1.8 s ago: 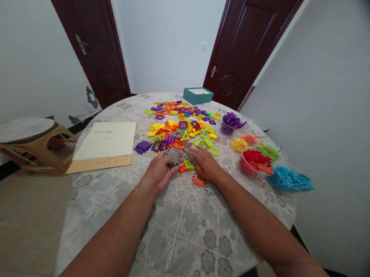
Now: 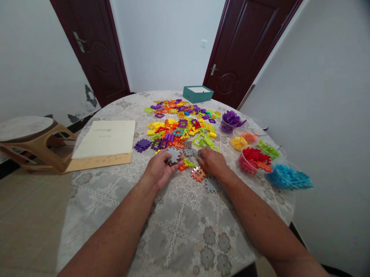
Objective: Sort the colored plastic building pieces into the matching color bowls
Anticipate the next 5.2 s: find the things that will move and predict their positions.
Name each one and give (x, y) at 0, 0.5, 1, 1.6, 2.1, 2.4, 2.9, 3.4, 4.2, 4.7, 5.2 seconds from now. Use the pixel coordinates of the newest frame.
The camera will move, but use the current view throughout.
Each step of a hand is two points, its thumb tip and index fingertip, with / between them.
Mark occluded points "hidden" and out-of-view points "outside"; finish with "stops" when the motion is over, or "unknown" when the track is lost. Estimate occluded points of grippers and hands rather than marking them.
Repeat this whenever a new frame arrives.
left hand: (172, 157)/(172, 150) (174, 149)/(180, 150) (176, 157)/(176, 151) (169, 156)/(169, 149) (170, 156)/(172, 150) (171, 156)/(173, 151) (182, 153)/(182, 151) (178, 158)/(175, 154) (174, 150)/(177, 152) (173, 144)/(178, 154) (178, 149)/(177, 150)
right hand: (199, 158)/(199, 153) (198, 153)/(192, 144) (199, 155)/(192, 148) (194, 166)/(188, 160) (198, 164)/(201, 163) (204, 154)/(205, 157) (190, 152)/(190, 158) (200, 154)/(198, 149) (197, 154)/(195, 153) (183, 169)/(176, 170) (174, 181)/(173, 166)

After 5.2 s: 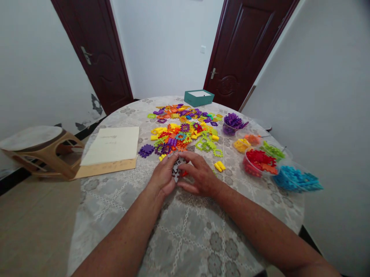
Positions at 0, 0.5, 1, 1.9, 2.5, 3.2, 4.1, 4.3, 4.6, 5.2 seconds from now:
bunch of gray building pieces: (179, 168) (179, 159) (180, 157) (181, 155) (184, 157) (268, 106) (244, 119) (244, 119) (244, 119) hidden
left hand: (181, 154)/(181, 155) (181, 154)/(182, 154) (185, 154)/(183, 152) (182, 156)/(170, 142) (180, 157)/(176, 148) (179, 157)/(180, 159) unknown
right hand: (178, 185)/(177, 171) (185, 171)/(183, 159) (182, 167)/(184, 148) (186, 165)/(182, 153) (188, 163)/(183, 153) (262, 109)/(266, 107) (252, 112)/(254, 112) (258, 108)/(259, 107) (244, 133)/(241, 132) (209, 186)/(202, 170)

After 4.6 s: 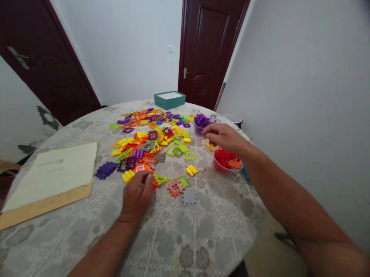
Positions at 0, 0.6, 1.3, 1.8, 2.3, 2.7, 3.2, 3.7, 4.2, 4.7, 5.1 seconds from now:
bunch of gray pieces with a square plate: (189, 197) (189, 197) (190, 197) (177, 178) (178, 172) (179, 169) (169, 176) (144, 173) (136, 170) (141, 174) (138, 175)
orange square window piece: (176, 188) (176, 188) (177, 178) stops
lime green triangle piece: (161, 180) (161, 180) (161, 180) (157, 171) (149, 173) (142, 184) stops
left hand: (152, 175)/(153, 176) (149, 173)/(151, 174) (161, 185)/(161, 174) (155, 176)/(155, 170) (145, 173)/(146, 167) (142, 174)/(145, 168) (160, 181)/(161, 173) (142, 175)/(141, 172) (136, 178)/(130, 168) (141, 174)/(139, 170) (135, 174)/(129, 172)
right hand: (207, 137)/(204, 135) (181, 197)/(172, 181) (192, 206)/(192, 193) (181, 181)/(179, 173) (181, 177)/(181, 167) (182, 175)/(182, 165) (175, 182)/(173, 171) (167, 165)/(163, 160) (166, 159)/(164, 156) (144, 168)/(144, 163) (155, 167)/(156, 164)

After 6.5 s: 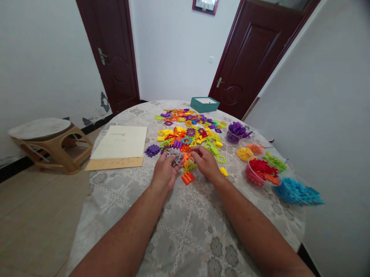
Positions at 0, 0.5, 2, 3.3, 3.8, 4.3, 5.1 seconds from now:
bunch of gray pieces with a square plate: (176, 158) (161, 153) (172, 155) (176, 156) (176, 156) (178, 157) (184, 166)
left hand: (176, 156)/(171, 152) (163, 152)/(156, 147) (174, 159)/(169, 150) (175, 160)/(171, 150) (176, 160)/(172, 150) (177, 161)/(174, 150) (185, 163)/(182, 155)
right hand: (191, 155)/(189, 153) (189, 168)/(189, 165) (213, 144)/(209, 140) (211, 142)/(210, 138) (203, 141)/(206, 138) (206, 155)/(207, 149) (203, 155)/(203, 161)

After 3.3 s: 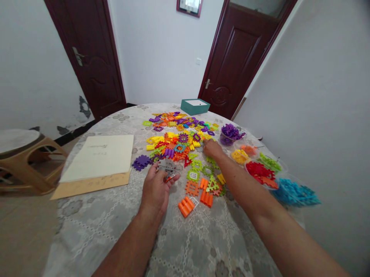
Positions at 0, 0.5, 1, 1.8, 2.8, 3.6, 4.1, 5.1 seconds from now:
bunch of gray pieces with a square plate: (169, 168) (170, 169) (171, 170) (179, 179) (174, 173) (182, 176) (178, 174) (179, 175)
left hand: (169, 174)/(163, 162) (169, 175)/(164, 162) (171, 175)/(167, 162) (180, 175)/(176, 166) (176, 176)/(169, 162) (183, 175)/(181, 170) (180, 178)/(175, 175) (184, 181)/(177, 163)
right hand: (205, 147)/(205, 142) (197, 146)/(200, 142) (202, 161)/(202, 155) (199, 165)/(199, 171) (190, 194)/(190, 182) (194, 175)/(191, 170) (206, 163)/(203, 158) (210, 159)/(207, 155)

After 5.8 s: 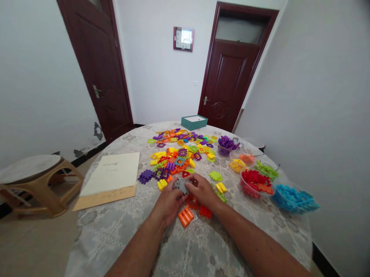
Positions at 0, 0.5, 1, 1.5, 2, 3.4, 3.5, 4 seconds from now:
bunch of gray pieces with a square plate: (182, 185) (179, 184) (191, 185) (193, 187) (195, 189) (244, 139) (243, 139) hidden
left hand: (185, 193)/(182, 176) (183, 193)/(180, 174) (192, 191)/(188, 178) (194, 189)/(192, 181) (194, 189)/(191, 178) unknown
right hand: (187, 184)/(186, 182) (182, 189)/(179, 184) (193, 188)/(190, 178) (196, 188)/(195, 179) (196, 187)/(196, 181) (248, 135)/(249, 136) (247, 135)/(248, 136) unknown

